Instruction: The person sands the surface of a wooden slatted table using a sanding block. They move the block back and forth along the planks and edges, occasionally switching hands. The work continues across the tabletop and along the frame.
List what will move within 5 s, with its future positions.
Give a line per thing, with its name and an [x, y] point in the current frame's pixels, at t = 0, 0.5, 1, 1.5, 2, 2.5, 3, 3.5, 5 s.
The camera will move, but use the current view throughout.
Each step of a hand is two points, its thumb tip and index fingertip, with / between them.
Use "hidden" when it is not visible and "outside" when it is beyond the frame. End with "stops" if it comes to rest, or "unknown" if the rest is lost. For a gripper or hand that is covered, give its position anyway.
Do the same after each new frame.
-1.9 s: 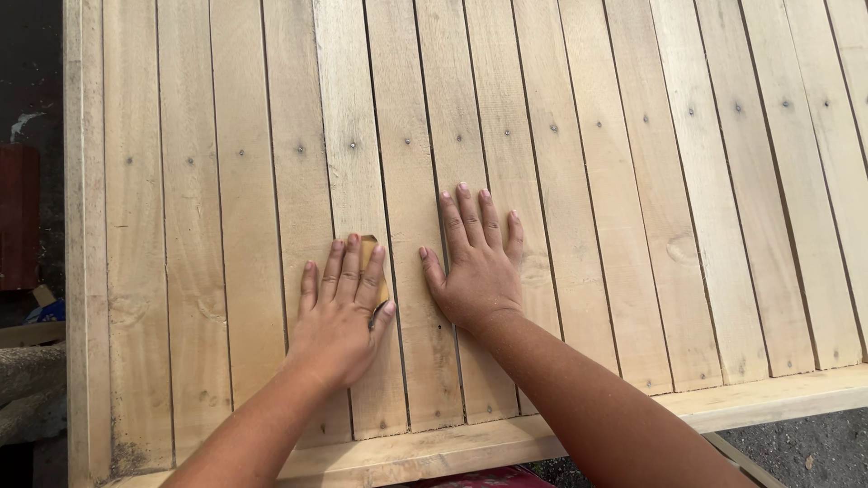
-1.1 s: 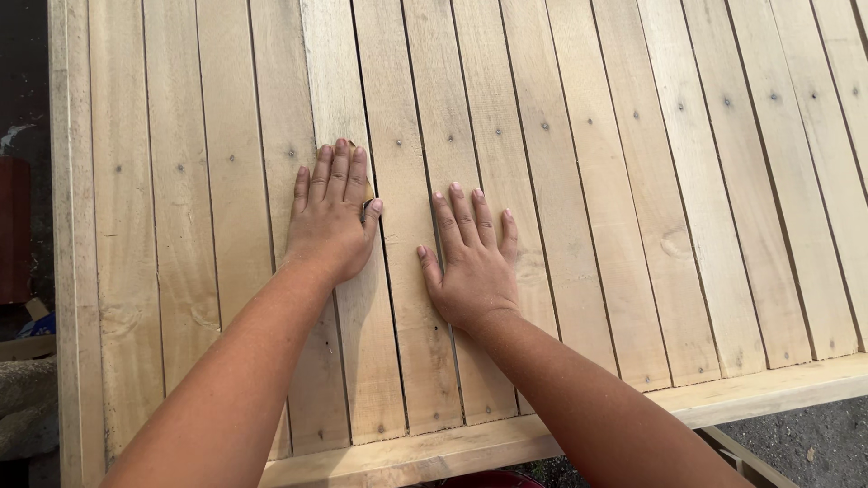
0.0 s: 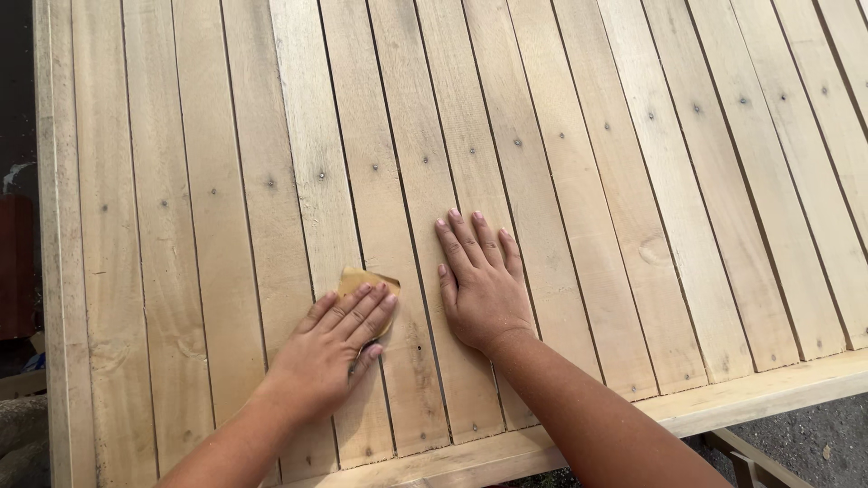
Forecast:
yellow sandpaper block: [369, 296] [400, 358] [366, 138] [389, 253] [398, 240] [380, 225] [409, 239] [438, 313] [376, 158]
left hand: [384, 348]/[394, 291] [408, 405]/[431, 352] [393, 162]/[395, 122] [376, 285]/[410, 259] [378, 273]/[410, 256] [375, 257]/[403, 238] [391, 272]/[421, 252] [415, 352]/[451, 326] [382, 189]/[404, 161]
right hand: [443, 267]/[441, 217] [446, 265]/[440, 217] [483, 320]/[489, 275] [506, 350]/[527, 327] [506, 347]/[529, 328] [505, 347]/[529, 327] [504, 349]/[526, 328] [501, 352]/[524, 331] [496, 342]/[533, 321]

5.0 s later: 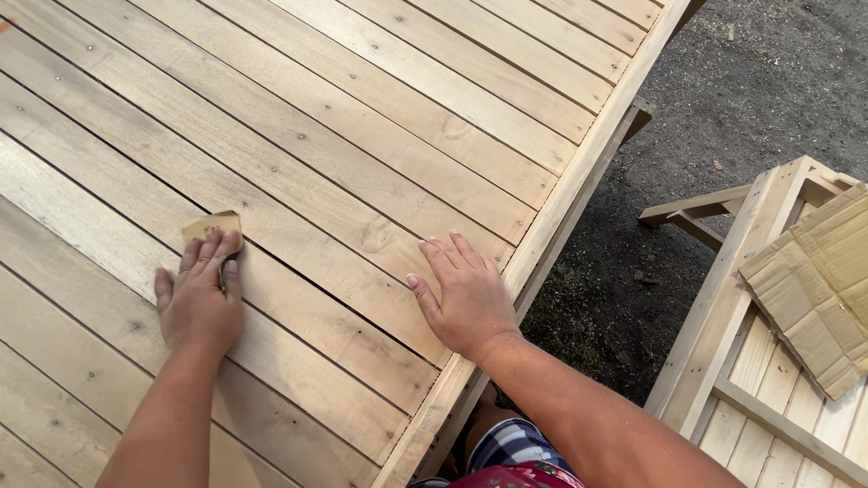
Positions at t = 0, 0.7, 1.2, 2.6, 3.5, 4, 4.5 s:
yellow sandpaper block: [213, 239] [140, 280] [183, 303] [389, 399] [258, 296] [325, 404] [84, 283]
left hand: [239, 256]/[239, 222] [178, 295]/[175, 258] [210, 327]/[211, 291] [382, 451]/[419, 398] [269, 328]/[285, 294] [336, 456]/[344, 412] [125, 282]/[123, 297]
right hand: [411, 278]/[427, 244] [419, 271]/[431, 238] [424, 267]/[433, 237] [427, 262]/[439, 235] [429, 262]/[439, 236] [402, 292]/[412, 232] [360, 335]/[345, 251]

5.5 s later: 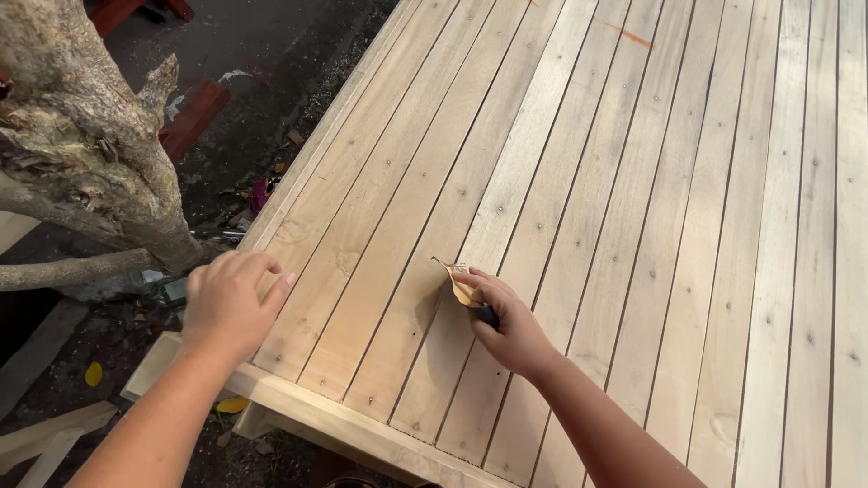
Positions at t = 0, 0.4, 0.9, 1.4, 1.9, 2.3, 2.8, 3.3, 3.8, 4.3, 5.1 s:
yellow sandpaper block: [468, 291] [434, 227] [389, 308] [427, 274] [387, 351] [381, 310] [390, 292] [424, 250] [435, 250] [462, 222] [397, 353]
left hand: [296, 279]/[282, 270] [281, 304]/[265, 293] [289, 302]/[272, 284] [293, 300]/[277, 285] [283, 300]/[269, 295] stops
right hand: [468, 324]/[469, 313] [418, 260]/[407, 224] [382, 355]/[363, 321] [424, 312]/[404, 280] [406, 389]/[378, 365] [387, 355]/[360, 327] [398, 338]/[372, 313] [428, 292]/[408, 261] [440, 287]/[419, 258] [459, 252]/[446, 223] [423, 385]/[389, 366]

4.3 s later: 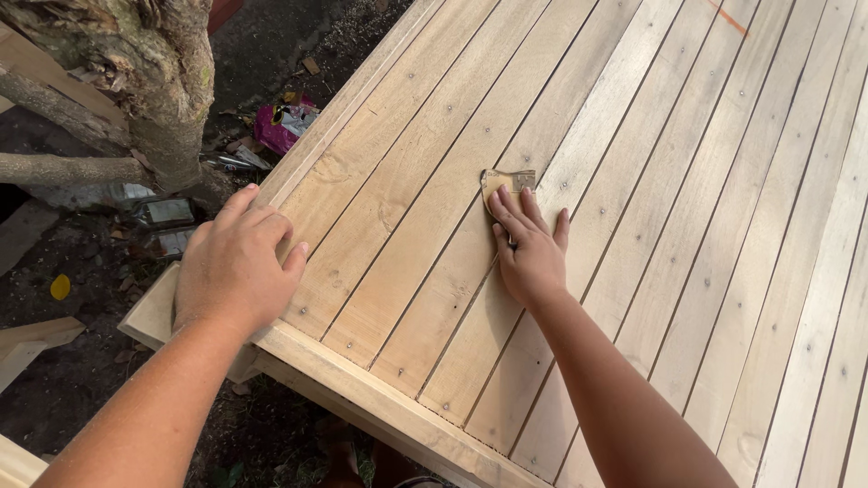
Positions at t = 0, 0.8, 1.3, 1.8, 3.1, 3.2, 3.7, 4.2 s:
yellow sandpaper block: [507, 192] [416, 322] [455, 213] [491, 114] [478, 132] [390, 191] [428, 159] [520, 193]
left hand: [300, 246]/[284, 241] [300, 248]/[283, 244] [301, 249]/[283, 245] [300, 252]/[284, 247] [253, 224]/[256, 217] [249, 228]/[253, 216] [271, 235]/[254, 198] [317, 181]/[299, 197]
right hand: [498, 224]/[488, 191] [440, 360]/[406, 334] [451, 254]/[436, 218] [483, 142]/[473, 114] [465, 164]/[462, 131] [391, 242]/[374, 205] [418, 199]/[412, 157] [498, 216]/[518, 183]

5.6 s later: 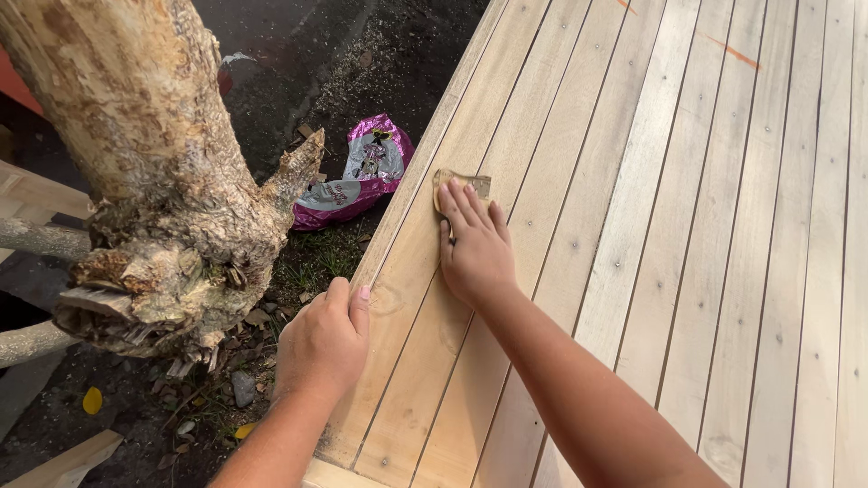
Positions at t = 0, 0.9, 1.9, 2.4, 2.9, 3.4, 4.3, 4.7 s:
yellow sandpaper block: [461, 194] [389, 337] [348, 403] [362, 387] [354, 364] [340, 399] [452, 309] [359, 362]
left hand: [362, 289]/[344, 308] [356, 283]/[348, 301] [349, 276]/[343, 291] [348, 277]/[341, 294] [314, 263]/[334, 280] [324, 267]/[334, 280] [429, 367]/[431, 314] [368, 401]/[361, 388]
right hand: [443, 223]/[442, 183] [391, 391]/[354, 346] [380, 447]/[335, 429] [390, 432]/[351, 406] [367, 423]/[331, 398] [376, 427]/[333, 408] [458, 329]/[456, 318] [498, 300]/[505, 255]

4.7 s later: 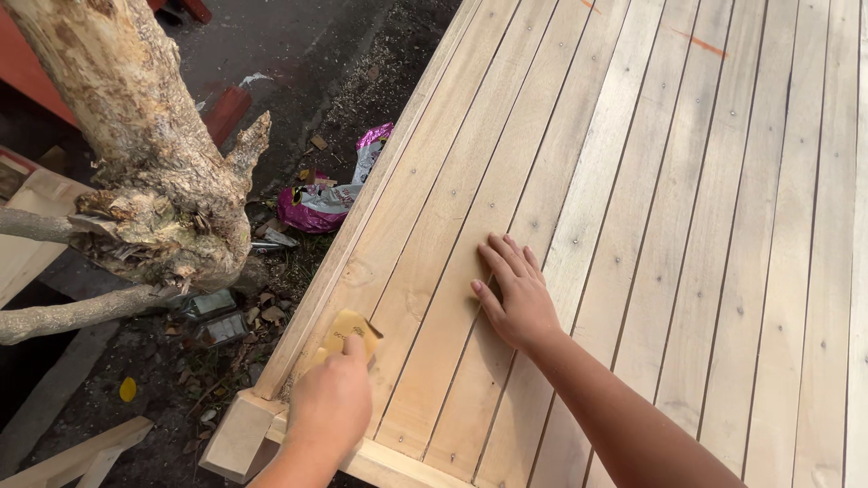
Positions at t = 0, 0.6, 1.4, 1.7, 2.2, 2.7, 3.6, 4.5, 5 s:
yellow sandpaper block: [349, 339] [403, 197] [335, 333] [417, 186] [423, 273] [449, 233] [431, 256] [439, 245] [422, 303]
left hand: [356, 374]/[350, 362] [429, 197]/[399, 212] [353, 351]/[330, 361] [431, 194]/[415, 197] [418, 295]/[413, 297] [462, 243]/[455, 229] [447, 259]/[450, 209] [456, 246]/[464, 196] [440, 307]/[453, 254]
right hand: [475, 281]/[483, 241] [457, 261]/[484, 215] [453, 259]/[477, 214] [457, 262]/[482, 215] [477, 253]/[489, 215] [485, 265]/[508, 231] stops

